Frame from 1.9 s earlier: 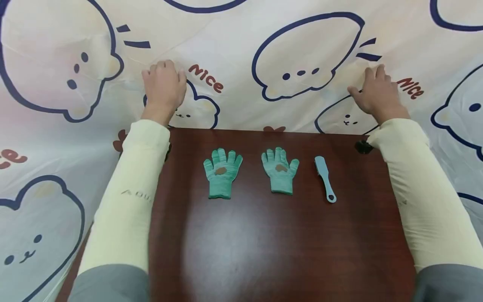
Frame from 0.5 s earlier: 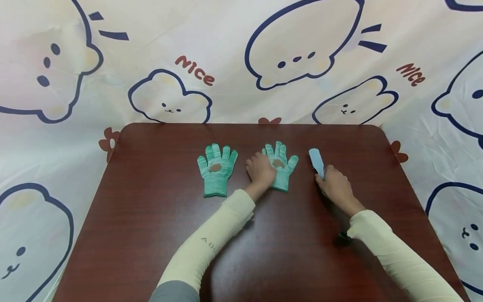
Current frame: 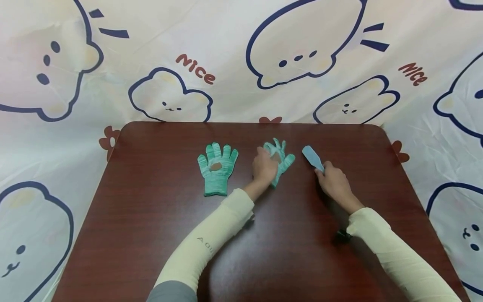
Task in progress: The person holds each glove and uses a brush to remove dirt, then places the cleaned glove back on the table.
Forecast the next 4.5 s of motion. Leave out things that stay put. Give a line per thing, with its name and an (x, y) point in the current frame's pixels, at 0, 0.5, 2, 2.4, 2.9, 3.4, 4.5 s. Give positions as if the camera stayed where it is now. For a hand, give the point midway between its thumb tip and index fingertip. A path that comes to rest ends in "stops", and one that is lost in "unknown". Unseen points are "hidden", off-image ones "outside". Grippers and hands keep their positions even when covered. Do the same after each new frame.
green knit glove: (280, 162) hidden (266, 145) (264, 143) (265, 143) (264, 142) (259, 139)
light blue brush: (317, 163) (303, 148) (278, 143) (280, 140) (279, 141) (277, 141) (281, 138)
right hand: (314, 169) (301, 157) (281, 151) (282, 149) (281, 150) (279, 150) (284, 148)

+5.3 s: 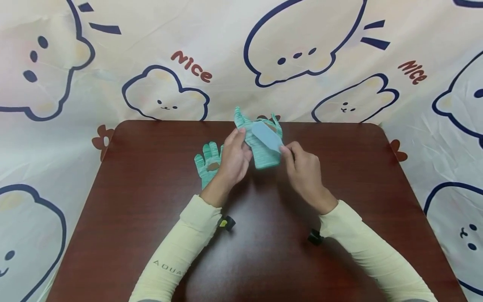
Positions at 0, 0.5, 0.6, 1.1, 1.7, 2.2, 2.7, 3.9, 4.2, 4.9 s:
green knit glove: (262, 141) (260, 139) (258, 138) (256, 139) (258, 139) (253, 138) (255, 139) (248, 134) (255, 136) (251, 134)
light blue brush: (275, 143) (280, 139) (285, 136) (274, 142) (270, 143) (279, 141) (275, 138) (283, 134) (266, 140) (276, 135)
left hand: (244, 125) (241, 123) (240, 122) (238, 121) (240, 121) (232, 119) (235, 119) (226, 115) (233, 116) (230, 115)

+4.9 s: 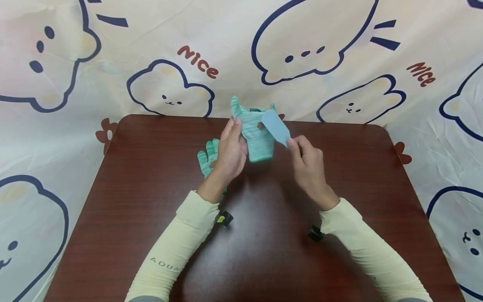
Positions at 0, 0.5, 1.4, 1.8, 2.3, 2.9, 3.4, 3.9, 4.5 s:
light blue brush: (281, 134) (278, 139) (275, 138) (284, 137) (272, 140) (289, 135) (276, 138) (286, 137) (280, 138)
left hand: (236, 112) (233, 112) (238, 112) (235, 112) (239, 113) (235, 111) (243, 114) (240, 114) (250, 119)

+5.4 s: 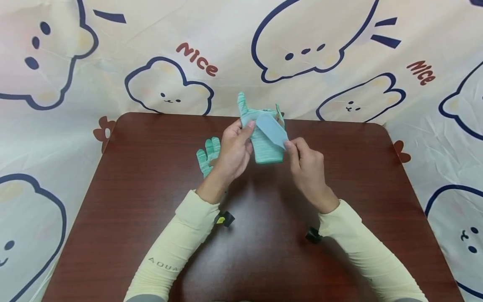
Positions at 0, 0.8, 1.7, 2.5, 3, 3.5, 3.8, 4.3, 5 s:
light blue brush: (278, 137) (287, 134) (294, 132) (292, 135) (281, 137) (294, 134) (281, 138) stops
right hand: (282, 146) (289, 145) (290, 145) (291, 149) (282, 149) (292, 147) (284, 151) stops

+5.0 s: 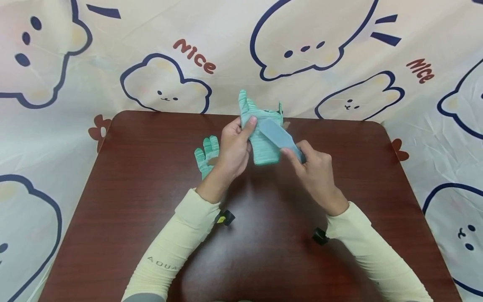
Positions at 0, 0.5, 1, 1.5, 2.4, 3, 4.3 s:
light blue brush: (281, 139) (298, 135) (285, 140) (299, 134) (294, 134) (305, 129) (284, 139)
left hand: (253, 115) (244, 113) (258, 118) (253, 118) (261, 125) stops
right hand: (284, 152) (298, 147) (288, 152) (298, 147) (293, 147) (303, 141) (287, 150)

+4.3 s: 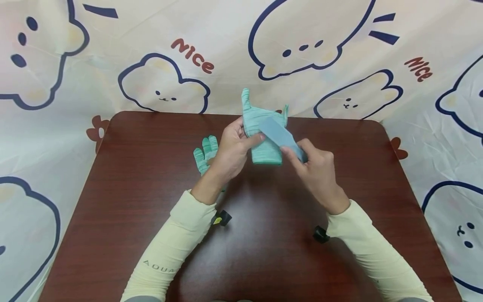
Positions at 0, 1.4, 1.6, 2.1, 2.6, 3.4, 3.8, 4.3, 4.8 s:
light blue brush: (283, 138) (286, 134) (310, 123) (276, 139) (296, 132) (285, 137) (304, 137) (283, 142) (291, 137)
left hand: (259, 124) (252, 125) (248, 124) (259, 125) (251, 122) (257, 122) (254, 122) (257, 117) (248, 115)
right hand: (286, 149) (289, 146) (303, 137) (278, 151) (295, 144) (286, 150) (303, 148) (286, 155) (293, 150)

